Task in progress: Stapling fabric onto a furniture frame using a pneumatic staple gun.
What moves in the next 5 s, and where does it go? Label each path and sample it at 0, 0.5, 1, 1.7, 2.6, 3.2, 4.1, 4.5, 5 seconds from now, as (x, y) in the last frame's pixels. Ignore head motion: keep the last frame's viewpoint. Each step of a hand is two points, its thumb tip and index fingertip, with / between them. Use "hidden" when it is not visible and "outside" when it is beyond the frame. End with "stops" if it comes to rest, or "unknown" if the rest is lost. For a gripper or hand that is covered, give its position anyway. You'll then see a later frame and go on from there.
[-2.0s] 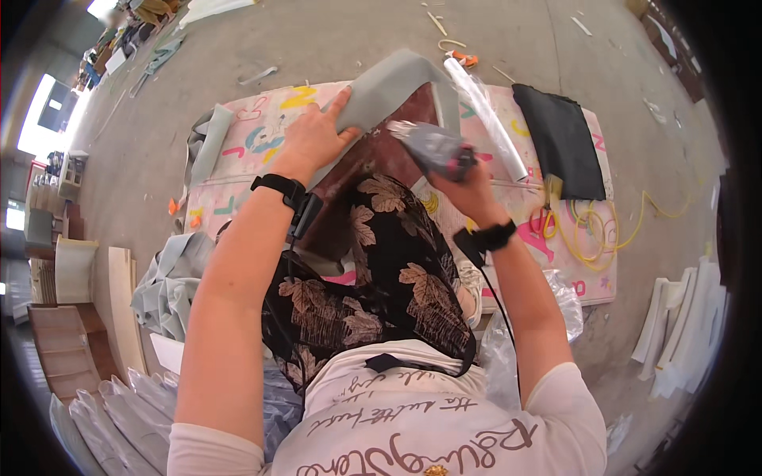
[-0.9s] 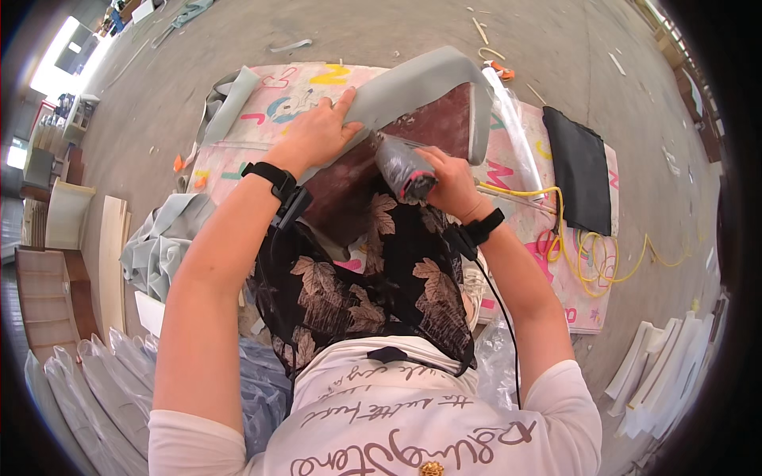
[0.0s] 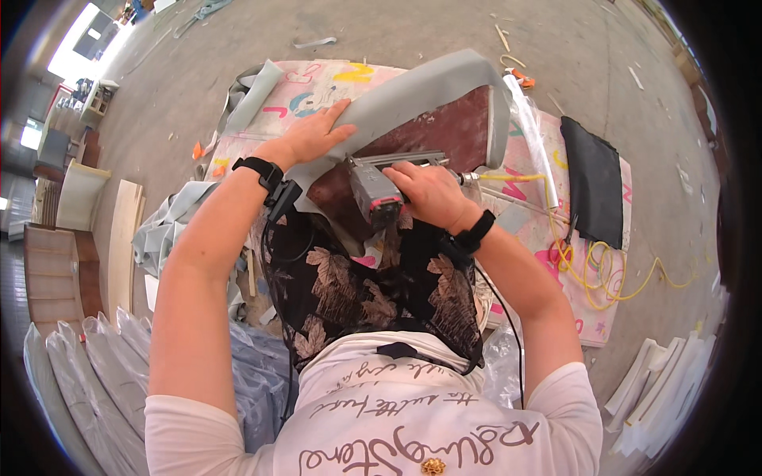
wooden panel covered in gray fabric: (395, 140) (417, 130) (425, 134) (419, 139) (432, 161) (438, 216) (433, 165) (466, 157) (408, 155)
gray pneumatic staple gun: (379, 190) (513, 232) (526, 123) (481, 129) (518, 297) stops
left hand: (354, 130)/(344, 98) (451, 55)/(435, 60) (457, 74)/(436, 55) (452, 76)/(429, 53) (385, 197)/(372, 133) (379, 331)/(384, 270) (371, 186)/(369, 128) (478, 136)/(471, 95) (365, 146)/(329, 93)
right hand: (404, 198)/(390, 172) (505, 253)/(517, 223) (492, 146)/(494, 137) (456, 153)/(459, 140) (546, 244)/(549, 244) (551, 116)/(538, 135) (569, 124)/(548, 128) (533, 156)/(537, 122) (486, 51)/(473, 40)

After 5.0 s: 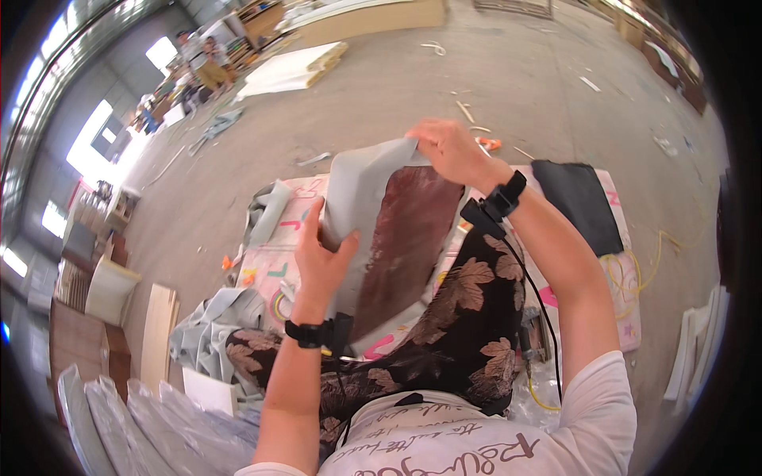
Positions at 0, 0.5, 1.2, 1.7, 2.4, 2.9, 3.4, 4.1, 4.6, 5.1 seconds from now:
wooden panel covered in gray fabric: (387, 238) (362, 257) (352, 263) (351, 264) (344, 258) (347, 256) (350, 247) stops
left hand: (356, 238)/(325, 204) (340, 272)/(319, 243) (332, 262)/(323, 249) (322, 264)/(319, 249) (324, 277)/(307, 254) (320, 273)/(319, 253) (323, 265)/(317, 249) (335, 252)/(327, 233) (333, 256)/(333, 241) (352, 273)/(301, 244)
right hand: (422, 144)/(411, 139) (368, 227)/(355, 222) (353, 244)/(334, 242) (340, 240)/(331, 239) (353, 259)/(339, 259) (348, 247)/(339, 246) (341, 257)/(340, 242) (340, 237)/(342, 228) (353, 241)/(344, 237) (361, 256)/(351, 255)

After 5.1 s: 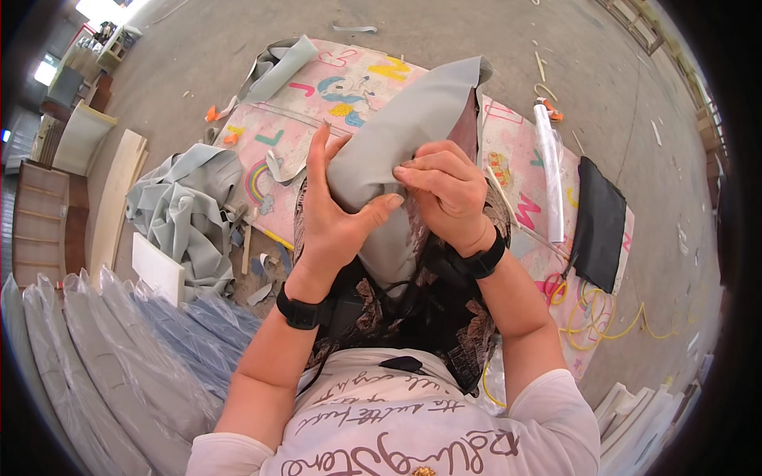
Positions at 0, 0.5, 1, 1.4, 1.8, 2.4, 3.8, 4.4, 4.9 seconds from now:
wooden panel covered in gray fabric: (402, 161) (410, 159) (409, 160) (409, 155) (413, 156) (413, 160) (417, 174) (418, 173) (413, 167)
gray pneumatic staple gun: (509, 322) (509, 322) (509, 322) (509, 322) (509, 322) (509, 322) (509, 322) (507, 306) (523, 238)
left hand: (391, 196)/(330, 127) (389, 183)/(336, 134) (399, 183)/(329, 133) (396, 176)/(336, 134) (395, 178)/(341, 140) (402, 182)/(340, 138) (364, 163)/(326, 128) (371, 167)/(335, 133) (370, 164)/(329, 130)
right hand: (409, 176)/(401, 172) (414, 187)/(405, 178) (415, 192)/(407, 184) (413, 188)/(405, 179) (413, 193)/(406, 186) (413, 198)/(407, 192) (532, 275)/(540, 268) (505, 314)/(514, 314) (502, 277)/(498, 255)

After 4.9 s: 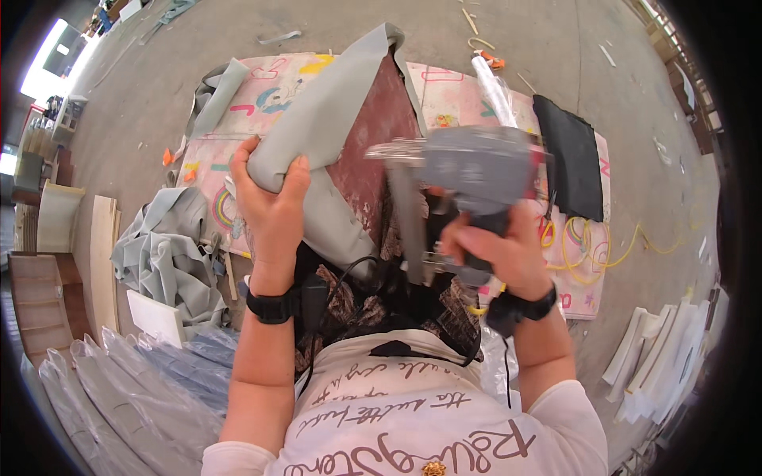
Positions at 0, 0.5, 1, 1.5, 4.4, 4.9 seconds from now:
wooden panel covered in gray fabric: (343, 149) (343, 141) (356, 144) (442, 158) (365, 96) (375, 120)
gray pneumatic staple gun: (467, 184) (408, 178) (540, 289) (500, 314) stops
left hand: (299, 158)/(256, 138) (306, 155)/(260, 134) (343, 188)/(288, 150) (376, 219)/(356, 137) (411, 97)/(425, 88) (417, 71)/(440, 64)
right hand: (462, 232)/(454, 211) (408, 223)/(399, 204) (531, 283)/(534, 283) (589, 168)/(581, 157) (442, 81)/(444, 73) (423, 88)/(420, 110)

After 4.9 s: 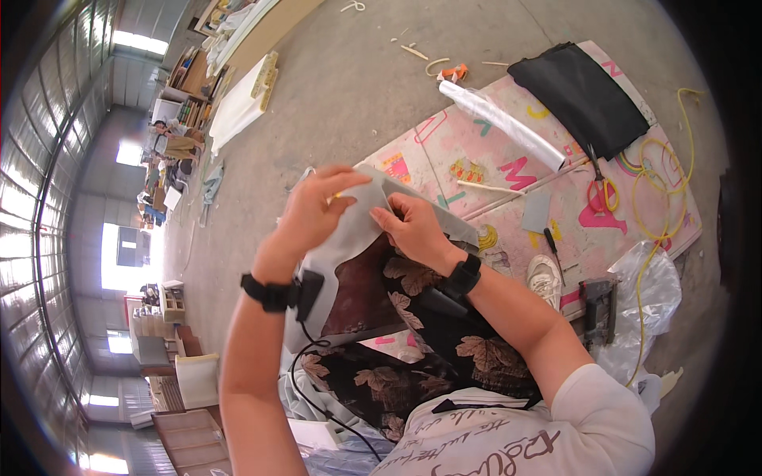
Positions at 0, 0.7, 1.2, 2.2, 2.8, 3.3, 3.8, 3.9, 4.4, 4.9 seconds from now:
wooden panel covered in gray fabric: (357, 264) (364, 255) (362, 252) (363, 250) (367, 246) (372, 249) (376, 241) (380, 236) (386, 233) (401, 229)
left hand: (359, 207)/(370, 185) (382, 191)/(381, 186) (388, 187)/(379, 148) (387, 185)/(395, 167) (394, 186)/(380, 153) (370, 195)/(357, 176) (395, 177)/(371, 155) (401, 170)/(375, 152) (405, 168)/(369, 163) (397, 171)/(360, 161)
right hand: (376, 211)/(391, 224) (388, 208)/(400, 218) (388, 197)/(394, 212) (397, 194)/(396, 204) (401, 187)/(403, 203) (403, 186)/(404, 204) (407, 174)/(407, 193) (410, 172)/(410, 192) (412, 172)/(418, 186) (520, 214)/(519, 216)

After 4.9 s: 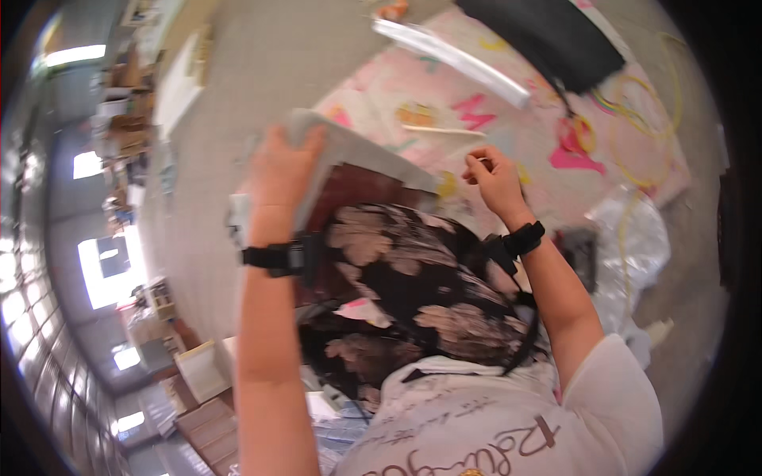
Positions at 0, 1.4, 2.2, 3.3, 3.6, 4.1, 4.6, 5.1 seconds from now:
wooden panel covered in gray fabric: (339, 196) (320, 209) (292, 243) (295, 259) (308, 250) (293, 230) (287, 235) (297, 233)
gray pneumatic staple gun: (576, 256) (380, 153) (545, 222) stops
left hand: (322, 134)/(283, 129) (331, 119)/(291, 115) (316, 224)/(254, 195) (312, 273)/(309, 266) (236, 224)/(254, 219) (280, 233)/(254, 225) (266, 264)/(247, 258) (258, 220)/(264, 221)
right hand: (476, 162)/(476, 163) (406, 175)/(396, 160) (484, 168)/(480, 154) (305, 228)/(304, 231) (293, 230)/(294, 233) (289, 235)/(288, 239) (275, 226)/(276, 237) (282, 227)/(287, 239)

